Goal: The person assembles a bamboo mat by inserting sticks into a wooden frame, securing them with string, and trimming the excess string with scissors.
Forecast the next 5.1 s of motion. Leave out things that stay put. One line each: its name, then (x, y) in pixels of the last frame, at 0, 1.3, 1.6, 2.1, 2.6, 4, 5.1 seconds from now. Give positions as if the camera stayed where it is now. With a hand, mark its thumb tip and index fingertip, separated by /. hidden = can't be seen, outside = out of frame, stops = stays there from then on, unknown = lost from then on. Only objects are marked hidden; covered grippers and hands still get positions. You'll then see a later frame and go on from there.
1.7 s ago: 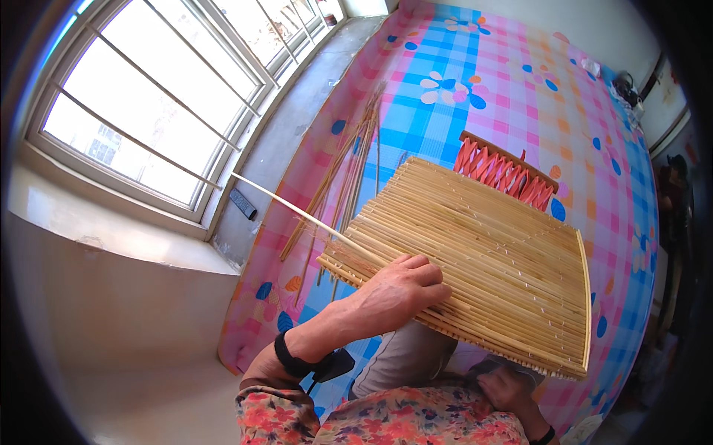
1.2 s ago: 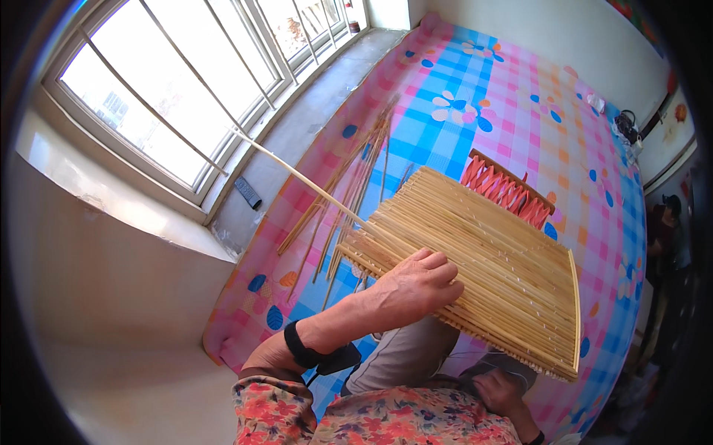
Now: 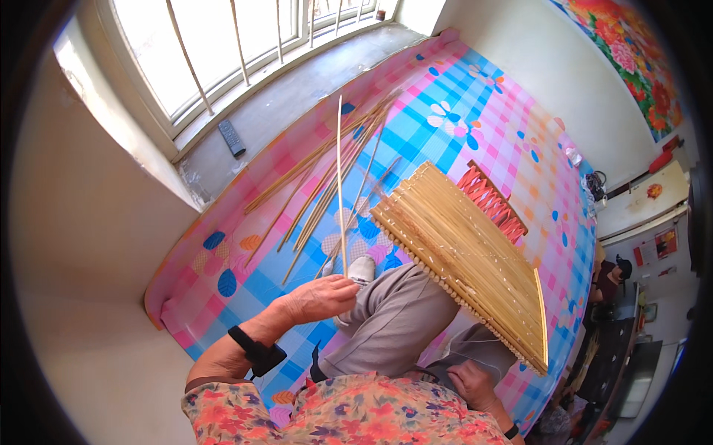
woven bamboo stick mat: (462, 254) (462, 254) (462, 254) (462, 254) (468, 268) (466, 270) (467, 275)
long thin bamboo stick: (340, 189) hidden (337, 302) stops
stalk piece with brown tassel: (384, 206) (384, 206) (384, 206) (384, 206) (378, 219) (380, 223) (370, 214)
thin white string: (474, 343) hidden (488, 373) (483, 368) (465, 358) (482, 371) hidden
left hand: (341, 307)/(347, 302) (295, 257)/(301, 254) (300, 256)/(309, 249) (372, 297)/(379, 293) (430, 285)/(444, 280) (444, 285)/(453, 281) (441, 280)/(450, 278)
right hand: (450, 375)/(451, 372) (435, 378)/(440, 376) (437, 381)/(440, 381) (436, 378)/(440, 376) (436, 379)/(439, 374) stops

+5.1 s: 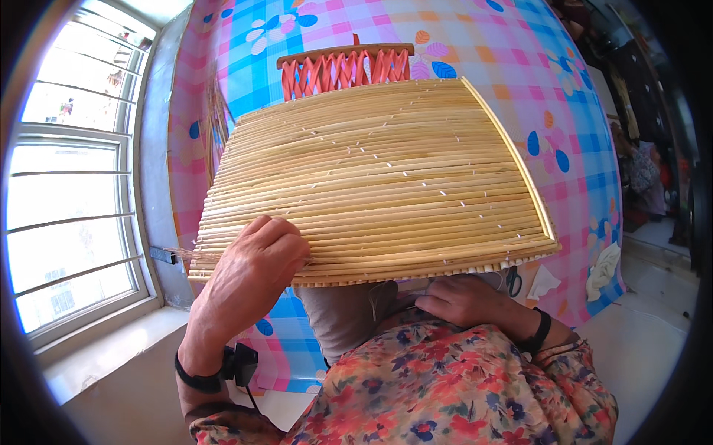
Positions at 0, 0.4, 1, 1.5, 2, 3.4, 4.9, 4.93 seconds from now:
stalk piece with brown tassel: (217, 258) (212, 257) (209, 253) (209, 253) (212, 253) (232, 257) (227, 267) (228, 267)
left hand: (297, 264)/(300, 256) (295, 268)/(298, 257) (270, 263)/(268, 255) (273, 260)/(271, 251) (271, 258)/(270, 250) (323, 262)/(327, 255) (297, 276)/(307, 265) (299, 277)/(307, 267)

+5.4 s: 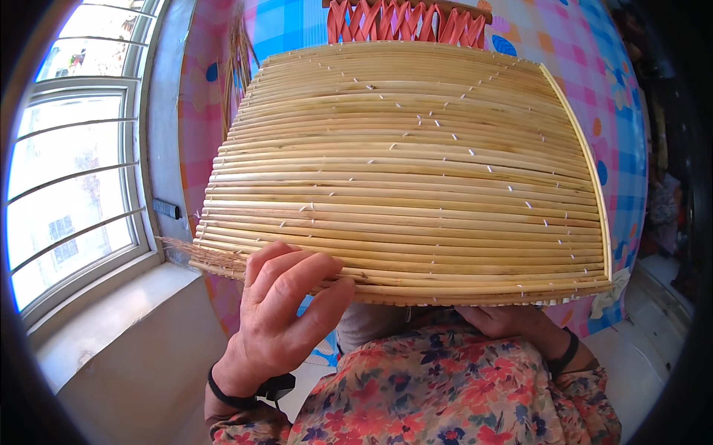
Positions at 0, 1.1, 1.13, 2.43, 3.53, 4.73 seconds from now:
woven bamboo stick mat: (403, 169) (406, 171) (406, 170) (403, 171) (413, 171) (429, 168)
stalk piece with brown tassel: (234, 263) (257, 254) (257, 254) (230, 250) (215, 249) (203, 229)
left hand: (334, 298)/(345, 282) (334, 302)/(343, 284) (334, 301)/(343, 284) (331, 282)/(348, 258) (325, 263)/(336, 249) (331, 246)/(347, 229)
right hand: (462, 313)/(451, 297) (461, 314)/(454, 294) (461, 313)/(454, 293) (466, 306)/(461, 297) (469, 304)/(462, 296) (508, 318)/(503, 312)

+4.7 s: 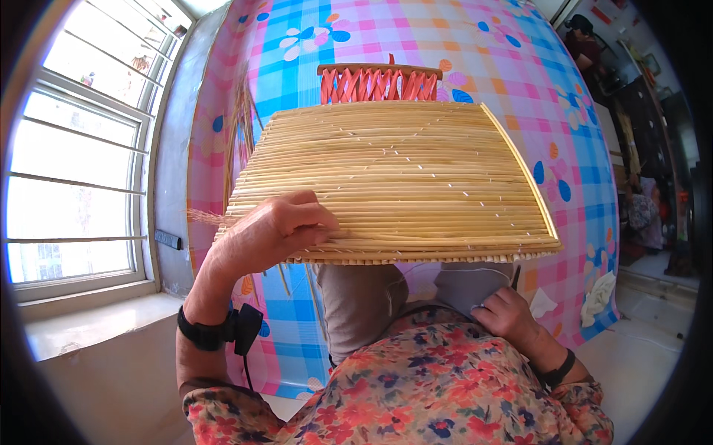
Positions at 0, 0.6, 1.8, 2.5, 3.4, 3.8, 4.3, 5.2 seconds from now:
woven bamboo stick mat: (388, 180) (384, 182) (426, 187) (420, 180) (380, 182) stops
stalk piece with brown tassel: (225, 220) (241, 213) (248, 220) (243, 215) (253, 216) (255, 215) (251, 218) (249, 218)
blue-handled scissors: (515, 278) (515, 278) (525, 290) (512, 297) (415, 320) (402, 317) (379, 318) (377, 301)
left hand: (321, 241)/(332, 227) (324, 240)/(343, 228) (300, 229)/(304, 224) (320, 238)/(316, 231) (360, 226)/(349, 220) (363, 222)/(353, 215) (358, 222)/(352, 217) (358, 223)/(352, 220)
right hand: (485, 319)/(478, 312) (488, 321)/(478, 317) (521, 289)/(523, 284) (503, 297)/(507, 293) (416, 336)/(415, 323) (405, 322)/(400, 316) (364, 309)/(382, 324) (354, 295)/(378, 313)

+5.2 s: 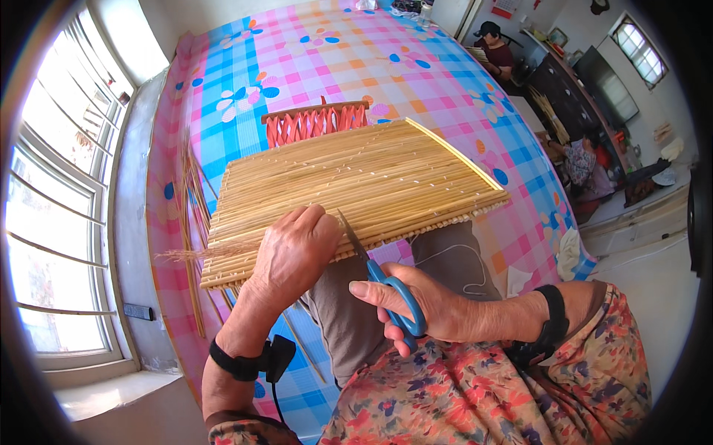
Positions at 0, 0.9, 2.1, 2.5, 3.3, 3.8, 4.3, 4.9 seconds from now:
woven bamboo stick mat: (340, 194) (408, 177) (408, 177) (442, 165) (367, 191) (379, 193) (362, 198) (362, 198)
stalk piece with brown tassel: (228, 251) (290, 266) hidden hidden hidden hidden hidden hidden
blue-handled scissors: (377, 274) (508, 251) (444, 288) (463, 273) (492, 264) (492, 264) hidden hidden
thin white string: (459, 247) (459, 247) (459, 247) (459, 247) (459, 247) (415, 268) (439, 261) (458, 254)
left hand: (331, 236)/(325, 233) (387, 284)/(399, 268) (566, 232)/(579, 235) (464, 219)/(481, 192) (354, 259)/(367, 224) (403, 249)/(408, 218) (417, 289)/(429, 271) (461, 302)/(482, 270)
right hand: (353, 281)/(377, 304) (498, 245)/(499, 250) (443, 298)/(446, 296) (457, 287)/(462, 279) (487, 241)/(484, 231) (433, 261)/(422, 256) (458, 256)/(445, 231) (468, 313)/(462, 307)

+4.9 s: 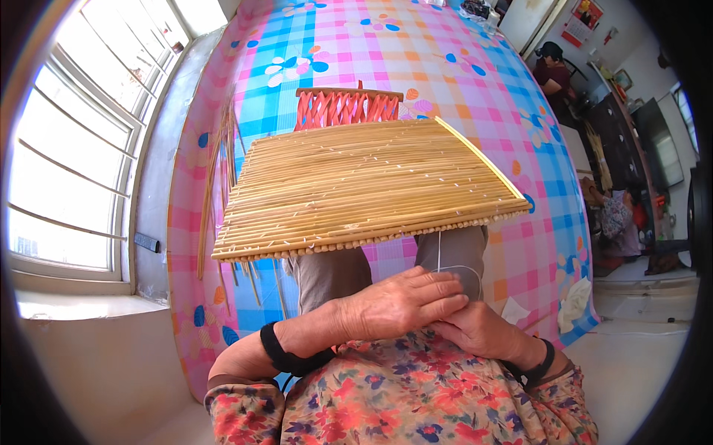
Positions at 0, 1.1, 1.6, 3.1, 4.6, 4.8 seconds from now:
thin white string: (443, 267) (434, 279) (430, 281) stops
left hand: (429, 315)/(458, 290) (353, 277)/(359, 271) (348, 233)/(351, 226) (337, 255)/(359, 231) (347, 250)/(350, 234) (346, 253)/(348, 236)
right hand: (432, 329)/(429, 320) (441, 316)/(436, 308) (441, 311)/(437, 303) (440, 305)/(435, 297) (435, 304)/(429, 295) (434, 304)/(429, 295)

